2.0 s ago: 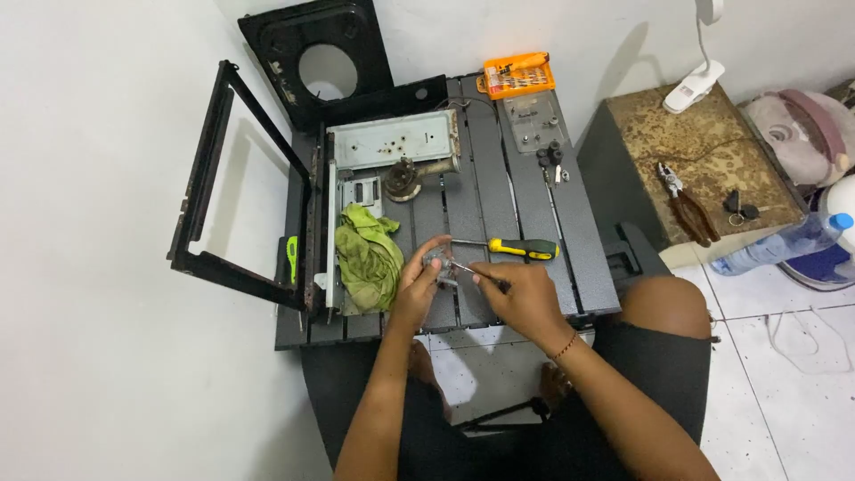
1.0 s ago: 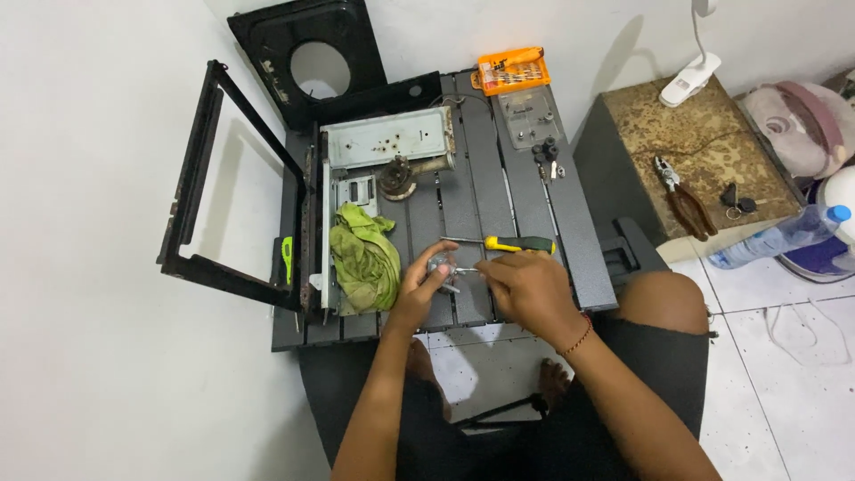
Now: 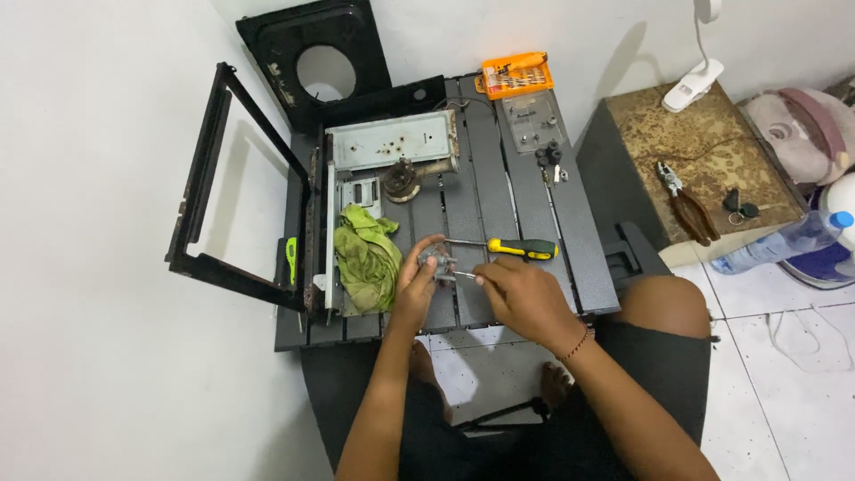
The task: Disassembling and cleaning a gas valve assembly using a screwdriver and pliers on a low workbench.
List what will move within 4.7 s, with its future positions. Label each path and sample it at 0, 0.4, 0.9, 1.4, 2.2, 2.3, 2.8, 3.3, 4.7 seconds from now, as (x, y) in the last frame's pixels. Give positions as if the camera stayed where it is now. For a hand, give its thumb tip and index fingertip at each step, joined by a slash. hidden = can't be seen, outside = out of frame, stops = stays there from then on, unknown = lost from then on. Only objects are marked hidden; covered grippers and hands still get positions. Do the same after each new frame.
left hand: (431, 257)/(441, 236) (434, 260)/(442, 239) (436, 260)/(443, 239) (462, 268)/(453, 253) (456, 264)/(451, 256) (459, 264)/(452, 256) (458, 266)/(452, 259) (461, 269)/(454, 263) (449, 265)/(452, 258)

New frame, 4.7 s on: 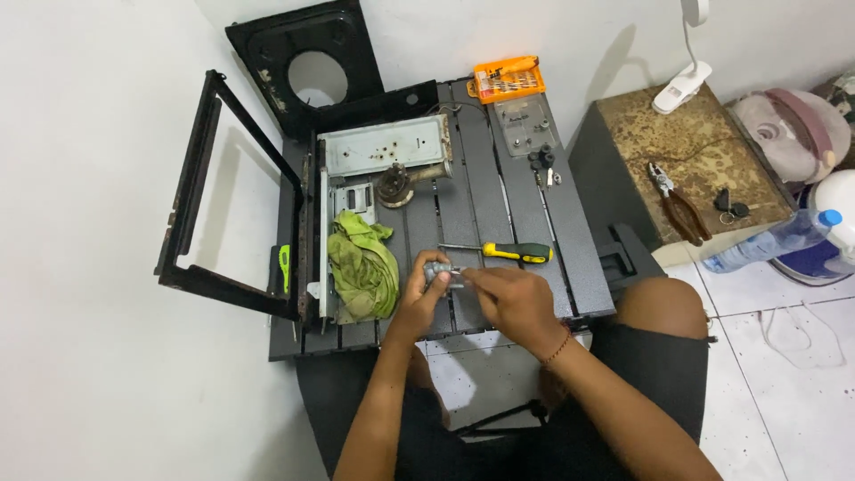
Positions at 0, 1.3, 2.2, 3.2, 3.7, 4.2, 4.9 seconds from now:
left hand: (446, 273)/(448, 265) (427, 267)/(437, 255) (428, 269)/(432, 255) (429, 270)/(431, 255) (428, 269)/(430, 252) (430, 270)/(431, 256) (436, 270)/(436, 263)
right hand: (478, 280)/(465, 279) (476, 281)/(466, 271) (484, 283)/(467, 283) (485, 271)/(485, 246) (492, 278)/(472, 276) stops

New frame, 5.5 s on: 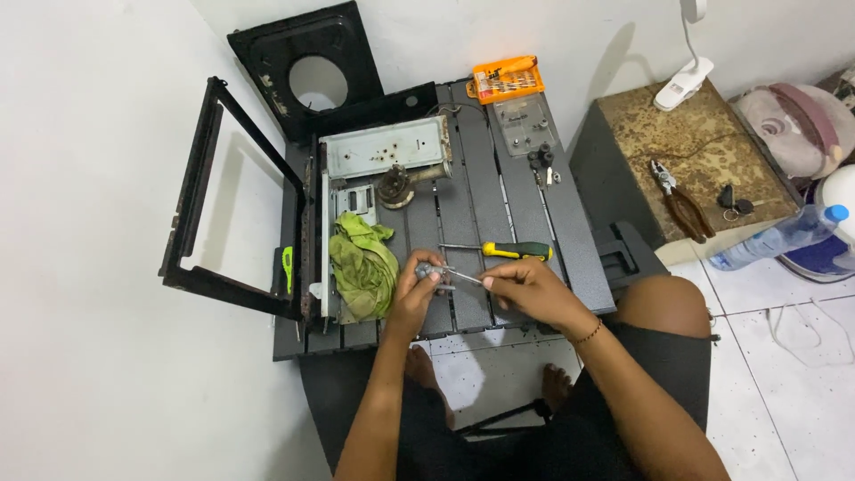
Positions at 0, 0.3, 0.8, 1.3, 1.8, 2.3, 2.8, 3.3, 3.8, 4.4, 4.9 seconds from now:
left hand: (436, 272)/(435, 266) (436, 275)/(435, 268) (436, 273)/(436, 268) (434, 273)/(436, 268) (431, 271)/(432, 265) (432, 276)/(432, 270) (430, 275)/(433, 267) (431, 273)/(433, 268) (429, 272)/(435, 266) (426, 274)/(436, 267) (418, 266)/(427, 258)

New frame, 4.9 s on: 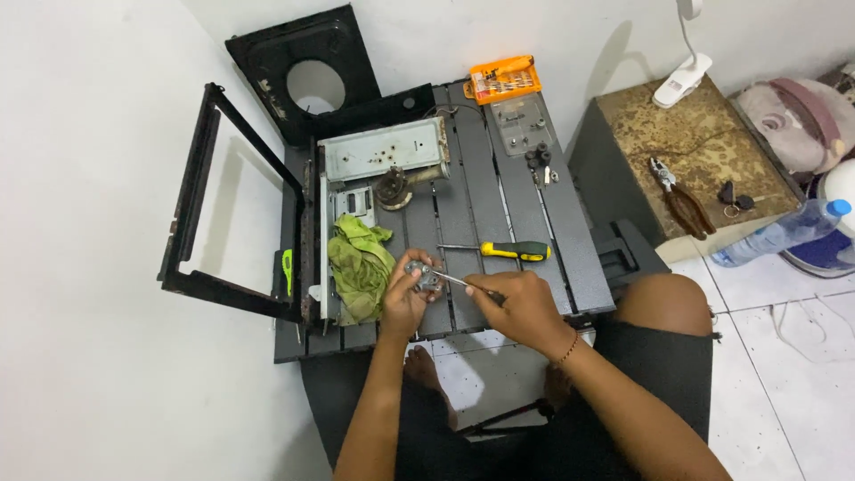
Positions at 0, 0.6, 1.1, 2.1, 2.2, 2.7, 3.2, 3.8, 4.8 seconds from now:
thin clear-handled tester screwdriver: (477, 289) (478, 291) (478, 291) (476, 287) (476, 286) (483, 288) (483, 290) (482, 285) (501, 261)
right hand: (475, 292)/(462, 284) (475, 293)/(463, 287) (476, 294)/(462, 288) (476, 287)/(463, 283) (477, 287)/(463, 282) (484, 290)/(472, 286) (481, 291)/(468, 285) (476, 286)/(467, 279) (510, 266)/(494, 257)

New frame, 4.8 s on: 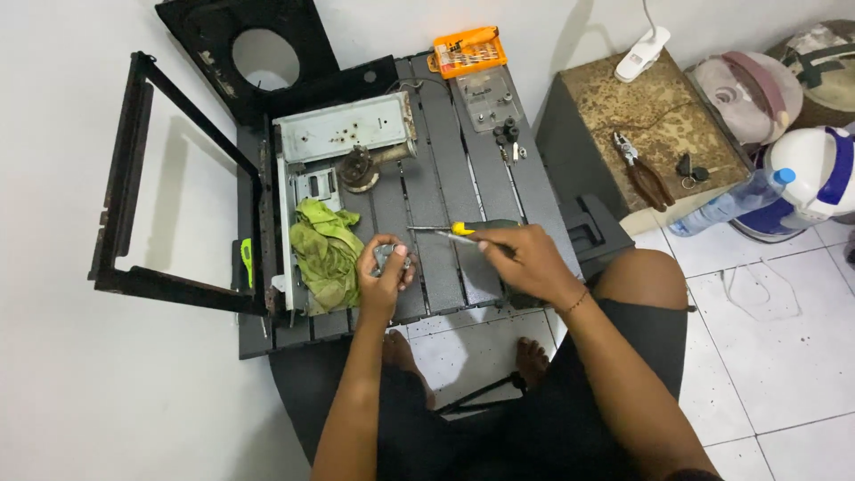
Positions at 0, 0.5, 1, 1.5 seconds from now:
thin clear-handled tester screwdriver: (478, 242) (466, 252) stops
right hand: (487, 247)/(471, 239) (470, 256)/(460, 248) (468, 287)/(466, 287) (497, 353)/(502, 354)

